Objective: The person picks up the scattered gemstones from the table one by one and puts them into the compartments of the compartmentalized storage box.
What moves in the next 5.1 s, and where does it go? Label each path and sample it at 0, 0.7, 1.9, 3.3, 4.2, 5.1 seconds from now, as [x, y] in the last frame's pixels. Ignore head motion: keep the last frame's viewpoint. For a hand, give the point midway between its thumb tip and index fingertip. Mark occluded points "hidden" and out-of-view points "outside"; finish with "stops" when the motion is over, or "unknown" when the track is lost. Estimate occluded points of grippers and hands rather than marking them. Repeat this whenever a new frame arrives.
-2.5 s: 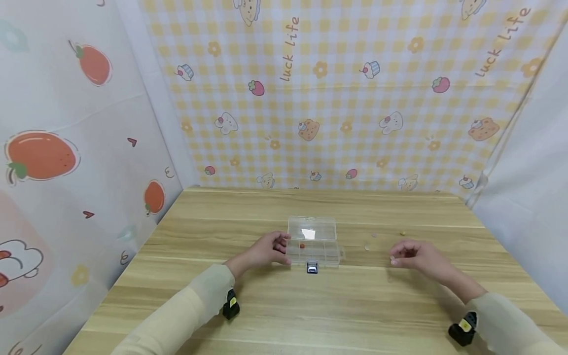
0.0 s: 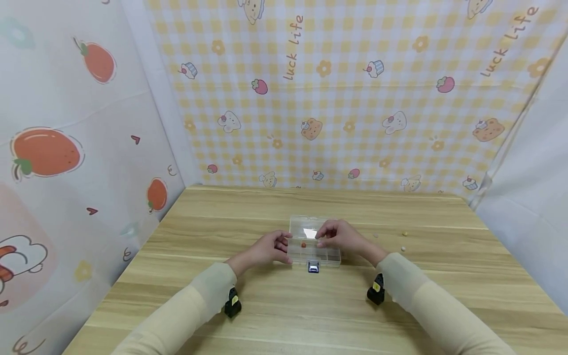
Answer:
right hand: [314, 244] [314, 244] [314, 245] [354, 237] [396, 238] [404, 247]

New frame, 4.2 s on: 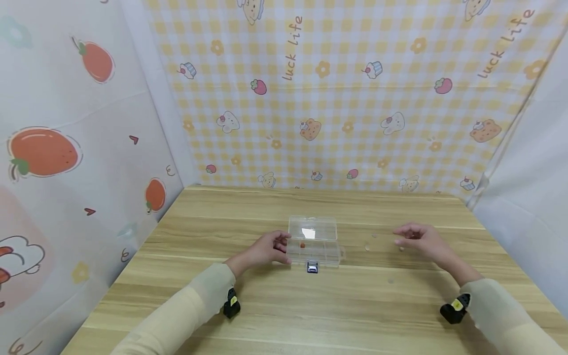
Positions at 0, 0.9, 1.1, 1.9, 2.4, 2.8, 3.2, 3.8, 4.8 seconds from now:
right hand: [394, 238] [402, 247] [401, 249] [399, 250] [399, 250] [398, 250] [399, 251] [400, 247] [393, 241]

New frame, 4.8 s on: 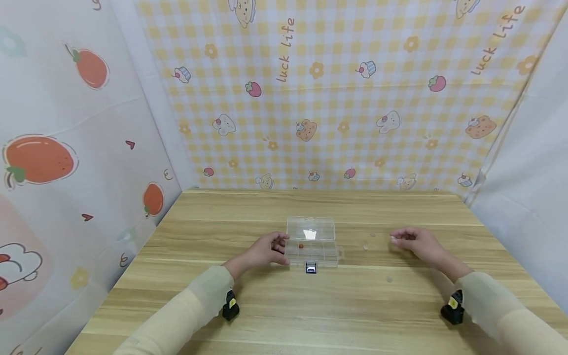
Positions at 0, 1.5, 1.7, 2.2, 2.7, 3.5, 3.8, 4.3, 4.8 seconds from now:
pale pink round gemstone: [392, 238] [347, 235] [342, 237] [333, 240] [330, 242] stops
right hand: [390, 239] [345, 237] [340, 240] [331, 243] [328, 245] [327, 247] [327, 247] [327, 247] [339, 235]

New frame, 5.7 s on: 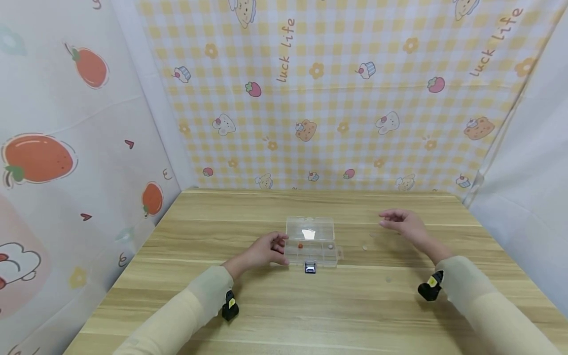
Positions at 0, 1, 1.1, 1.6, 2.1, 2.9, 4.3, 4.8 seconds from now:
right hand: [379, 219] [400, 223] [400, 224] [399, 228] [397, 230] [397, 232] [397, 230] [389, 230]

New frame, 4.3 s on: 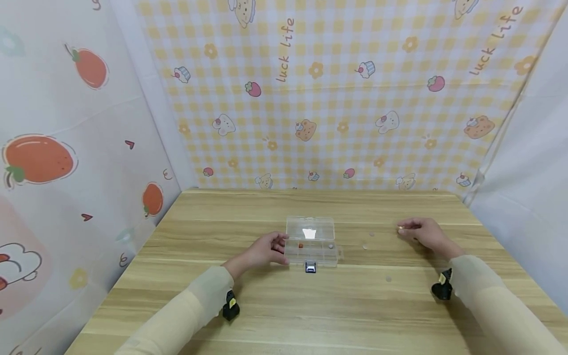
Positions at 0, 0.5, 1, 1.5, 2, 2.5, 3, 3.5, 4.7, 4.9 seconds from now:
small yellow gemstone: [399, 229] [391, 227] [378, 230] [364, 234] [346, 237] [322, 243] [301, 246] [296, 247] [292, 251] [292, 251]
right hand: [397, 229] [389, 229] [376, 233] [361, 235] [344, 239] [319, 246] [299, 250] [292, 250] [288, 254] [288, 254]

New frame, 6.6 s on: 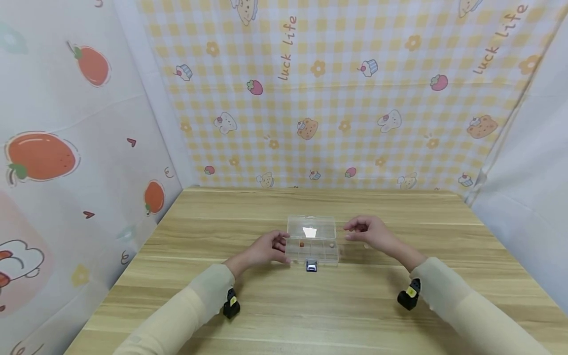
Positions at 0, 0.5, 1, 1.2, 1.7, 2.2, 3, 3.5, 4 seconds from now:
right hand: [343, 234] [362, 235] [375, 233] [375, 232] [374, 232] stops

